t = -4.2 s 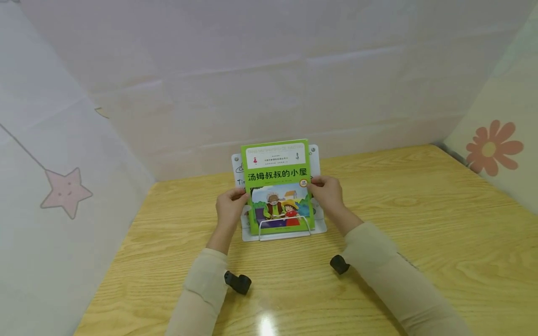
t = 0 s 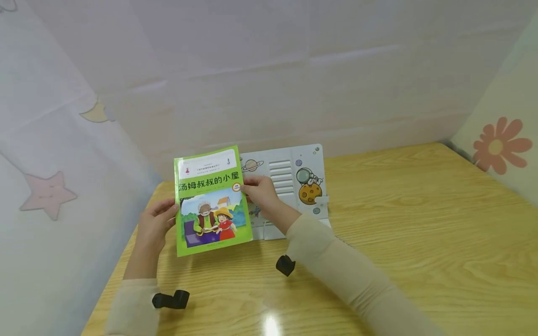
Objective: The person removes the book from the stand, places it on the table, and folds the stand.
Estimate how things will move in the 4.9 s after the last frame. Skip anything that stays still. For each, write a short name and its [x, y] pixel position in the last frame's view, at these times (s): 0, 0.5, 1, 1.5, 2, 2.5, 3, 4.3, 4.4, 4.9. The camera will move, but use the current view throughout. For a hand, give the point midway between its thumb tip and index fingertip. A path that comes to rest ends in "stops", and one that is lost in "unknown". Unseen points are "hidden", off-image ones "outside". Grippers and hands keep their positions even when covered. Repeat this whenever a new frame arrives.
green children's book: [212, 200] [201, 211] [196, 223] [198, 232] stops
left hand: [182, 203] [174, 213] [171, 224] [175, 230] [176, 233] [176, 233] [176, 234] [176, 214] [180, 212] [197, 200]
right hand: [244, 184] [234, 195] [228, 211] [231, 220] [231, 224] [234, 228] [234, 229] [230, 207] [230, 203] [244, 192]

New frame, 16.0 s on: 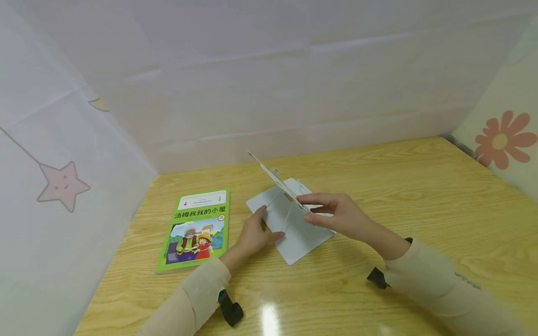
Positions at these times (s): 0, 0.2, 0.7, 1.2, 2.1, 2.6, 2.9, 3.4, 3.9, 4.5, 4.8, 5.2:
white folding book stand with space cartoons: [290, 207] [290, 207] [290, 207] [290, 207] [295, 204] [298, 202] [299, 201] [300, 201] [300, 201] [299, 202] [299, 202] [295, 204]
right hand: [308, 210] [309, 210] [310, 211] [310, 211] [321, 202] [332, 193] [338, 189] [341, 187] [341, 187] [340, 187] [336, 191] [323, 199]

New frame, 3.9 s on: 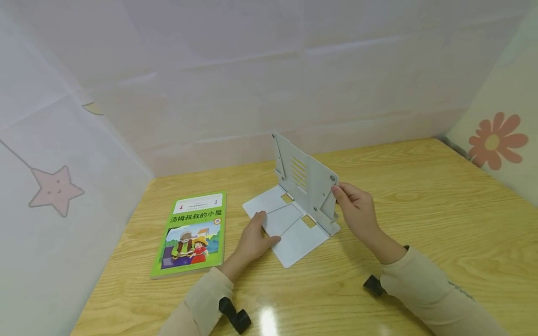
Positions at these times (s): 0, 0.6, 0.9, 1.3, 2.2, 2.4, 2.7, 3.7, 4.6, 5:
white folding book stand with space cartoons: [297, 203] [296, 204] [295, 204] [292, 206] [284, 207] [282, 207] [281, 209] [278, 219] [277, 225] [277, 226]
left hand: [277, 224] [277, 224] [277, 224] [276, 223] [259, 196] [259, 196] [259, 205] [248, 235] [247, 245] [248, 248]
right hand: [338, 188] [336, 188] [333, 192] [320, 201] [297, 219] [292, 226] [286, 235] [274, 257] [288, 242] [318, 214]

